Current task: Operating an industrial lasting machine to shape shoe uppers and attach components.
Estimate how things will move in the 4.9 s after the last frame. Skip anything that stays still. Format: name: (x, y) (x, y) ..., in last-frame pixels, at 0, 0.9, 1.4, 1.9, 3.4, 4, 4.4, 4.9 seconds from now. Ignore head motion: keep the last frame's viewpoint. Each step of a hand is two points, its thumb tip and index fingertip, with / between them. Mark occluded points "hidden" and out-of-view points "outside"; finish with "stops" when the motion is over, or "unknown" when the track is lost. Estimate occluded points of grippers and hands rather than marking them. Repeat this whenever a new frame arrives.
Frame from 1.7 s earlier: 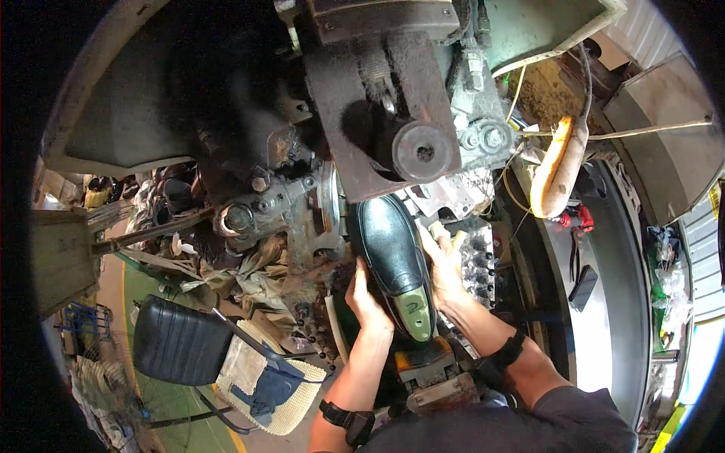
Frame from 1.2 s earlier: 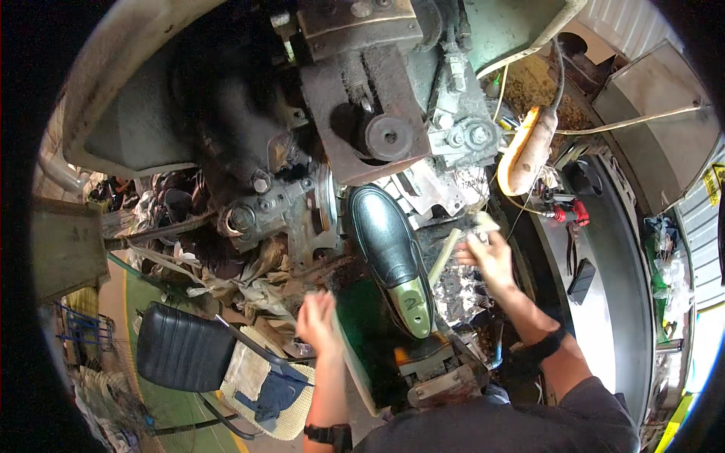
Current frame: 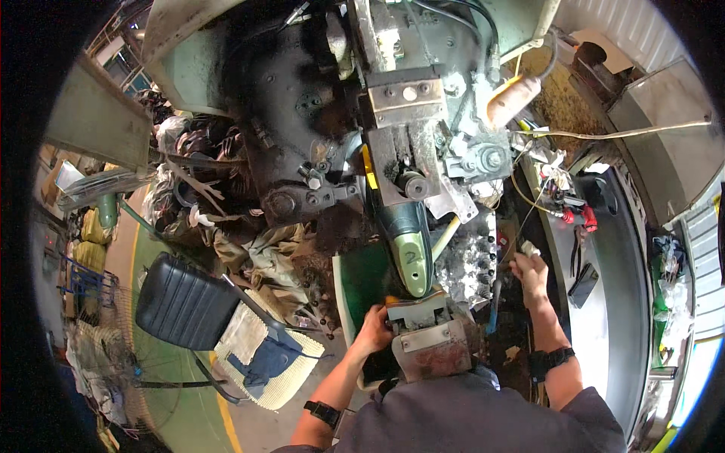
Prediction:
black loafer on green last: (408, 243) (408, 243) (408, 243) (408, 243) hidden (576, 320) (637, 343) (618, 408)
black loafer on green last: hidden (511, 353) (620, 372) (613, 387) (605, 429) (608, 442) stops
black leather shoe upper: (597, 193) (597, 193) (597, 193) (597, 193) (597, 193) (597, 193) (597, 193) (592, 224)
left hand: (396, 327)/(394, 311) (521, 322)/(516, 293) (630, 307)/(626, 316) (598, 351)/(600, 359) (370, 228)/(327, 207) (536, 301)/(542, 302) (580, 304)/(572, 303) (606, 254)/(616, 247)
right hand: (518, 256)/(518, 253) (470, 403)/(536, 353) (575, 409)/(619, 392) (599, 416)/(615, 408) (594, 447)/outside (625, 319)/(619, 298) (641, 351)/(648, 350) (602, 392)/(608, 393)

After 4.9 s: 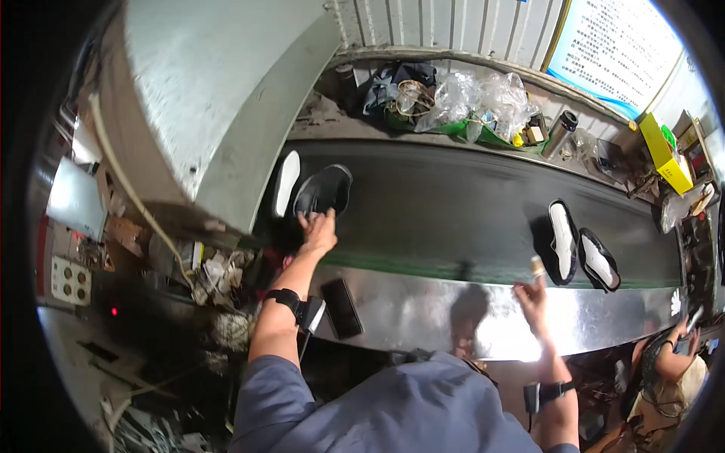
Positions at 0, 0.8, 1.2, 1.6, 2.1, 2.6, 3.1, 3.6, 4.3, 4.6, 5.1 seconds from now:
black leather shoe upper: (324, 193) (487, 293) (503, 283) (453, 321) (450, 332) (456, 344) (368, 395) outside (230, 449) stops
green shoe last with white insole: (287, 182) (324, 205) (455, 300) (477, 354) (475, 362) (479, 380) (409, 450) outside outside stops
left hand: (334, 234)/(335, 210) (323, 240)/(315, 217) (464, 351)/(476, 348) (437, 274)/(445, 281) (437, 288)/(429, 290) (451, 310)/(439, 306) (318, 394)/(308, 387) outside outside outside outside
right hand: (518, 288)/(530, 270) (523, 322)/(513, 312) (540, 322)/(528, 312) (480, 378)/(479, 366) (464, 379)/(490, 350) (472, 396)/(490, 359) (373, 412)/(367, 386) outside outside/(225, 440) stops

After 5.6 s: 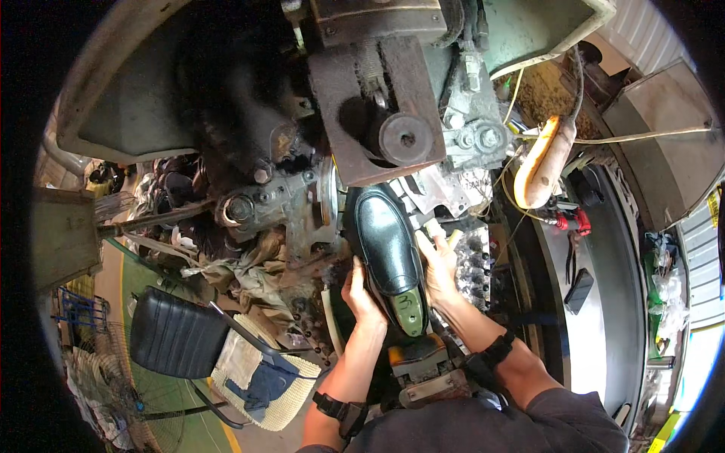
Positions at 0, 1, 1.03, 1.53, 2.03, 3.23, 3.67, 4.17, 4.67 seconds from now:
black leather shoe upper: (384, 240) (377, 233) (377, 233) (377, 233) (377, 233) (385, 227) stops
green shoe last with white insole: (407, 310) (401, 305) (401, 305) (401, 305) (401, 305) (408, 294) (405, 288) (402, 279) (402, 279)
left hand: (354, 260)/(367, 256) (300, 322)/(300, 319) (299, 325)/(299, 323) (312, 362)/(309, 360) (324, 349)/(317, 343) (358, 254)/(387, 238) (431, 285)/(375, 254) (375, 272)/(331, 236) (568, 277)/(582, 250)
right hand: (419, 237)/(422, 219) (479, 259)/(493, 243) (475, 261)/(489, 245) (475, 275)/(482, 259) (488, 254)/(499, 234) (422, 243)/(408, 229) (500, 274)/(498, 257) (549, 354)/(567, 339) (572, 380)/(582, 375)

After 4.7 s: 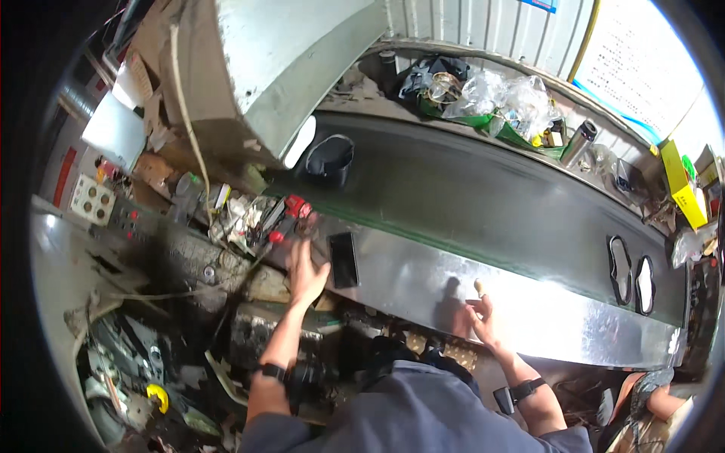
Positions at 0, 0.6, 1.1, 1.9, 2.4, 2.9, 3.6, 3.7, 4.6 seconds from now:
black leather shoe upper: (165, 400) (165, 400) (165, 400) (165, 400) (165, 400) (165, 400) (165, 400) (165, 400) (205, 422)
black leather shoe upper: (330, 160) (419, 248) (446, 270) (505, 299) (447, 291) (442, 316) (418, 322) (393, 329) (228, 384)
green shoe last with white insole: (300, 140) (300, 140) (311, 153) (459, 295) (461, 327) (463, 353) (437, 378) (407, 392) (237, 434)
left hand: (322, 267)/(302, 240) (345, 155)/(338, 143) (317, 176)/(302, 166) (464, 322)/(469, 323) (447, 244)/(443, 250) (457, 275)/(438, 270) (391, 287)/(381, 282) (345, 300)/(336, 296) (227, 427)/(210, 417)
right hand: (464, 311)/(477, 290) (456, 238)/(466, 239) (493, 280)/(473, 274) (537, 342)/(530, 330) (445, 350)/(465, 338) (445, 370)/(473, 346) (431, 323)/(437, 308) (394, 337)/(397, 309) (210, 397)/(210, 384)

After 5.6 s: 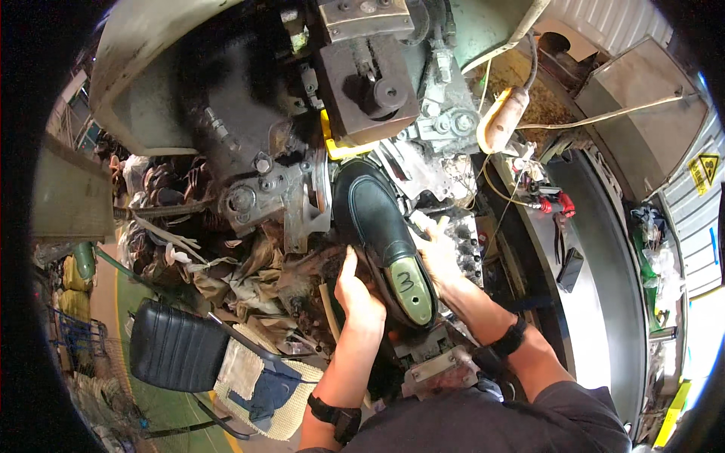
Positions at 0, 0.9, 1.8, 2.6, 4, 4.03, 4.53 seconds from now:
black leather shoe upper: hidden hidden hidden hidden (340, 398) (341, 392) (532, 338)
green shoe last with white insole: hidden hidden hidden hidden (409, 428) (421, 425) (562, 384)
left hand: (347, 247)/(361, 242) (346, 247)/(354, 245) (290, 327)/(293, 326) (320, 301)/(317, 292) (246, 351)/(264, 327) (252, 341)/(268, 320) (439, 248)/(453, 241)
right hand: (403, 230)/(409, 213) (402, 229)/(419, 206) (472, 237)/(483, 224) (438, 232)/(431, 226) (429, 410)/(422, 368) (427, 411)/(426, 364) (500, 390)/(551, 331)

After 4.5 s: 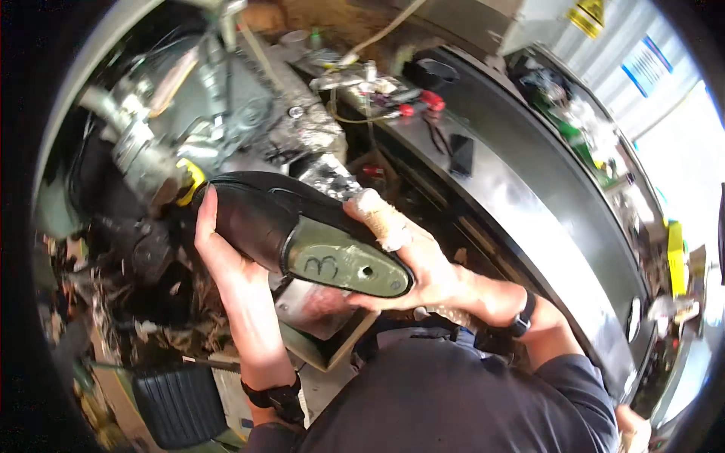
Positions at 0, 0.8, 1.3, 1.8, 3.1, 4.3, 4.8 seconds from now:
black leather shoe upper: (263, 219) (595, 227) (598, 231) (599, 291) hidden (605, 294) (605, 294)
green shoe last with white insole: (343, 260) (611, 278) (613, 271) (599, 296) hidden (605, 297) (605, 297)
black leather shoe upper: (212, 206) (212, 206) (212, 206) (212, 206) (215, 235) (552, 193) (579, 177)
green shoe last with white insole: (244, 238) (244, 238) (244, 238) (244, 238) (262, 249) (571, 247) (594, 233)
left hand: (207, 189)/(227, 178) (598, 217)/(590, 196) (582, 200)/(572, 190) (512, 241)/(517, 224) (205, 261)/(202, 248) (541, 163)/(527, 154) (572, 155)/(565, 149)
right hand: (360, 300)/(360, 210) (566, 281)/(567, 252) (569, 295)/(579, 268) (601, 308)/(598, 306) (275, 285)/(266, 209) (541, 267)/(572, 231) (563, 256)/(590, 229)

